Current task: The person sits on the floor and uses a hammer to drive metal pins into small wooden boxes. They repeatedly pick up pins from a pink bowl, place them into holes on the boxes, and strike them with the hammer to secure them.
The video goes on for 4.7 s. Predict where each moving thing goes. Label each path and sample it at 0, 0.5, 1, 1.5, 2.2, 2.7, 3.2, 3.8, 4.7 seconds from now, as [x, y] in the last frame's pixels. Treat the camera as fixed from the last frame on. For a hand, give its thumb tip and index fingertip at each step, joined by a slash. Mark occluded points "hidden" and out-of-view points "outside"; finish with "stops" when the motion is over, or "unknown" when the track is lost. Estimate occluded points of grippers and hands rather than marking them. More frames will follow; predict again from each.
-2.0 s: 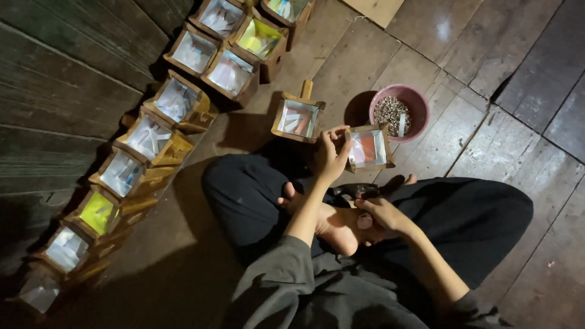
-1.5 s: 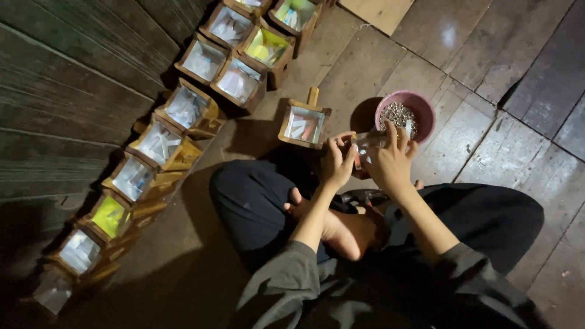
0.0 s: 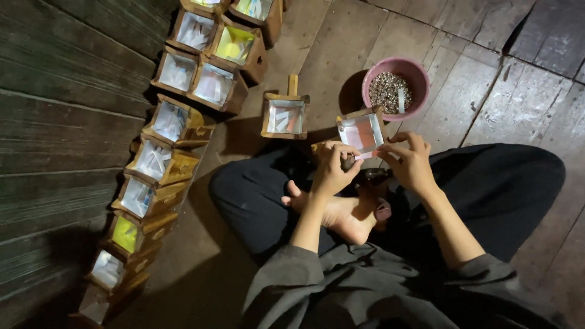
wooden box with pink and white lining: [361, 133] [362, 134] [362, 132] [342, 138] stops
left hand: [360, 160]/[354, 155] [361, 159]/[357, 154] [363, 158]/[357, 154] [366, 157]/[351, 156] [364, 121]/[363, 118] stops
right hand: [378, 153]/[382, 150] [380, 154]/[386, 144] [373, 151]/[386, 141] [362, 140]/[365, 123] stops

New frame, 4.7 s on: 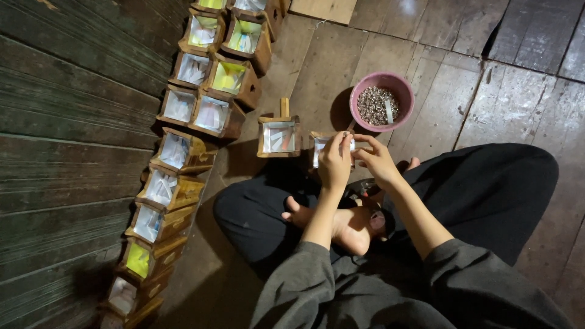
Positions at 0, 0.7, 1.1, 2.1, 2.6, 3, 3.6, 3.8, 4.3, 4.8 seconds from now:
red-handled claw hammer: [370, 199] [370, 197] [370, 189] [379, 146] [380, 149] [402, 137] [400, 168] [390, 183] [375, 195] [375, 195]
left hand: [352, 135]/[348, 132] [353, 137]/[348, 132] [353, 136]/[348, 132] [356, 140]/[353, 140] [355, 139]/[353, 139] [358, 139]/[355, 136] [357, 140]/[356, 135] [350, 143]/[341, 122] [351, 150]/[343, 132] [340, 154]/[341, 134]
right hand: [352, 152]/[352, 137] [355, 201]/[373, 204] [361, 200]/[371, 200] [386, 178]/[387, 151] [385, 181]/[383, 153] [396, 173]/[401, 136] [395, 191]/[397, 172] [386, 200]/[384, 194] [372, 179]/[370, 148] [366, 127]/[364, 128]

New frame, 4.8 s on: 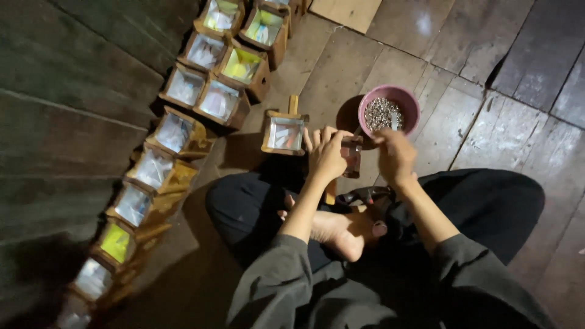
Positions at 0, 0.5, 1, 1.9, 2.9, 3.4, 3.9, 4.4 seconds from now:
left hand: [344, 157]/[348, 136] [354, 152]/[346, 135] stops
right hand: [376, 133]/[374, 133] [380, 115]/[378, 112] [384, 115]/[386, 110] [383, 116]/[384, 110] [365, 145]/[363, 145] [359, 144]/[361, 147] [376, 160]/[380, 165] [360, 206]/[376, 204]

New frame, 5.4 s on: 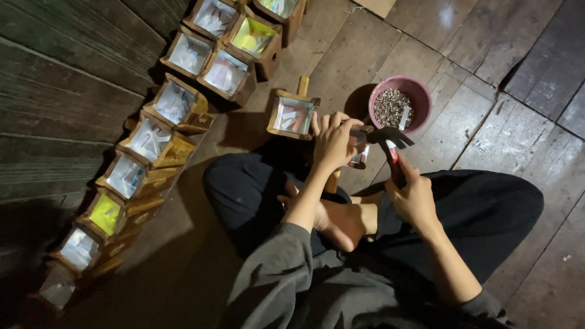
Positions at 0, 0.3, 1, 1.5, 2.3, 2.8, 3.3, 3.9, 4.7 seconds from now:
red-handled claw hammer: [392, 154] [402, 151] [398, 152] [391, 152] [390, 156] [402, 152] [399, 166] [394, 187] [386, 191]
wooden box with pink and white lining: [350, 147] [351, 148] [351, 149] [350, 146] [350, 147] [352, 148] [352, 148] [361, 148] [367, 150]
left hand: [353, 149]/[357, 127] [365, 146]/[358, 128] [363, 148]/[359, 129] [357, 154]/[359, 128] [358, 153]/[359, 127] [364, 152]/[358, 128] [365, 152]/[360, 123] [364, 136]/[371, 132] [411, 176]/[420, 181]
right hand: [390, 182]/[395, 154] [395, 181]/[402, 149] [393, 181]/[400, 150] [385, 182]/[391, 153] [386, 187]/[393, 155] [392, 182]/[403, 150] [391, 191]/[395, 168] [389, 189]/[388, 195] [383, 184]/[386, 185]

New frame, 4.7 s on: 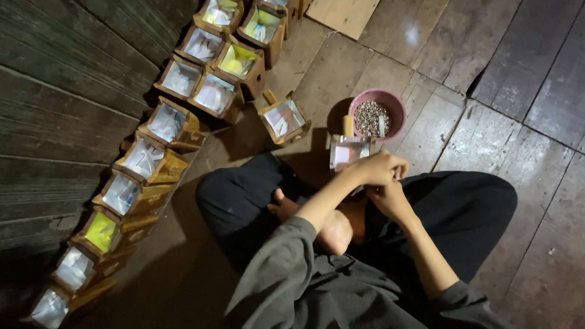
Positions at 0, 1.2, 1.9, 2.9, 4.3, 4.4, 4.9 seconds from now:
red-handled claw hammer: [370, 192] [356, 187] hidden [372, 180] [349, 158] [350, 165] [357, 185]
left hand: [392, 175]/[400, 179] [335, 151]/[315, 139] [358, 184]/[359, 177] [331, 141]/[331, 138] [333, 145]/[330, 146] stops
right hand: [368, 186]/[371, 186] [369, 156]/[372, 138] [363, 161]/[354, 154] [361, 191]/[378, 193] [353, 188]/[354, 157] [352, 191]/[353, 158] [354, 209]/[362, 181]

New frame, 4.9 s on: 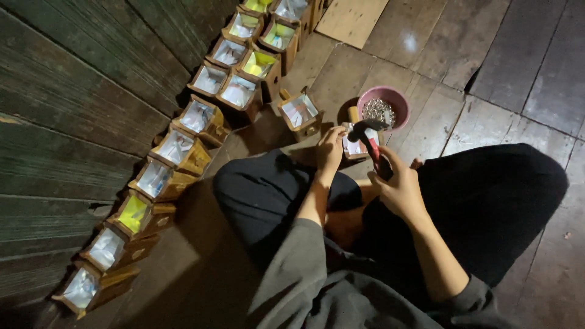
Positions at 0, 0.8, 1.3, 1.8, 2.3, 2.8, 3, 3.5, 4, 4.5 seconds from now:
red-handled claw hammer: [372, 144] [374, 128] [363, 113] [383, 106] [368, 115] [373, 120] [381, 130] [378, 171] [369, 181] [369, 184]
wooden box with pink and white lining: [358, 143] [364, 137] [367, 132] [363, 135] [364, 135] [364, 144] [367, 136] [372, 132] [374, 135] [375, 138]
left hand: [344, 130]/[345, 128] [349, 128]/[351, 130] [347, 123]/[348, 125] [347, 125]/[349, 127] [348, 123]/[349, 127] [349, 133]/[352, 134] [349, 128]/[353, 130] [354, 124]/[357, 121] [361, 125]/[363, 119] [358, 123]/[360, 128]
right hand: [370, 175]/[376, 148] [377, 161]/[381, 139] [368, 142]/[369, 122] [389, 142]/[389, 123] [375, 144]/[375, 127] [374, 145]/[374, 131] [385, 158]/[384, 144] [373, 194]/[373, 190] [360, 196]/[362, 198] [402, 108]/[395, 106]

